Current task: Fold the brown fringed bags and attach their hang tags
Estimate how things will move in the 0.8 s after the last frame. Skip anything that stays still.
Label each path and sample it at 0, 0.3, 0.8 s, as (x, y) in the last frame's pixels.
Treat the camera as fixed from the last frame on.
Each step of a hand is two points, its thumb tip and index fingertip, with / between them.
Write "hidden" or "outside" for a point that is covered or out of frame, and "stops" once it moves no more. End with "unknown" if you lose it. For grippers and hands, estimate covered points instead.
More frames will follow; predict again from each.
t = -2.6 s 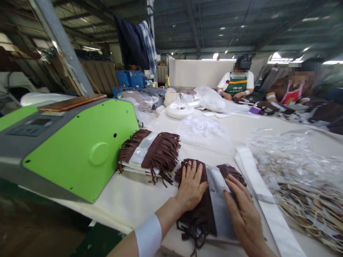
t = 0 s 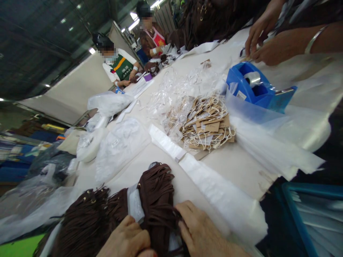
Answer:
brown fringed bag with paper band: (145, 218) (142, 220) (142, 224)
left hand: (151, 243)/(142, 255) (165, 198)/(172, 193) (164, 187)/(169, 184)
right hand: (184, 223)/(174, 220) (177, 228)/(165, 215) (193, 244)/(181, 243)

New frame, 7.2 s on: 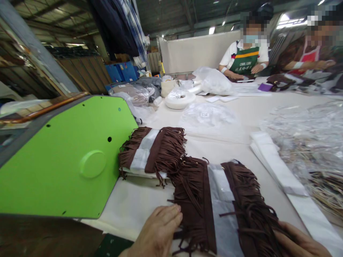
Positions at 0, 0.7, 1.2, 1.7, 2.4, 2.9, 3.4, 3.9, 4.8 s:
brown fringed bag with paper band: (222, 207) (224, 208) (221, 210) (222, 209) (226, 205) (223, 205) (219, 202) (223, 202) (223, 199)
left hand: (169, 224)/(182, 217) (203, 194)/(203, 173) (191, 217)/(186, 209) (201, 204)/(206, 197) (221, 212)/(229, 208) (216, 214)/(220, 203) (213, 214)/(216, 200) (209, 197)/(212, 183) (223, 205)/(229, 189)

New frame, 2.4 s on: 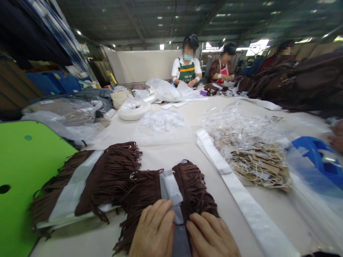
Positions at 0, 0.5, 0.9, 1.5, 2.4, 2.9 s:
left hand: (166, 222)/(173, 214) (167, 225)/(170, 210) (167, 225)/(168, 208) (160, 209)/(163, 193) (173, 211)/(177, 192) (154, 181)/(161, 175)
right hand: (196, 236)/(187, 226) (250, 193)/(245, 181) (185, 191)/(187, 174) (185, 196)/(180, 187) (181, 186)/(173, 179) (175, 177)/(170, 173)

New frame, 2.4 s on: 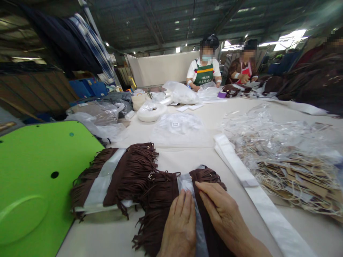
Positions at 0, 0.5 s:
left hand: (190, 220)/(194, 200) (171, 185)/(177, 180)
right hand: (200, 195)/(191, 186) (192, 184)/(186, 179)

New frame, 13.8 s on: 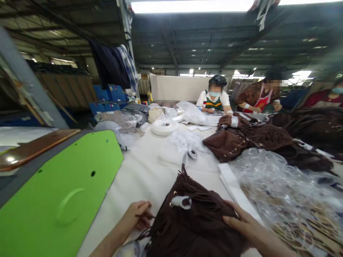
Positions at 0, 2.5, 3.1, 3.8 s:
brown fringed bag with wrapped strap: (196, 223) (179, 229) (183, 230) (184, 239)
right hand: (226, 210)/(222, 196) (176, 198)/(175, 196) (181, 198)/(181, 197) (195, 208)/(186, 200)

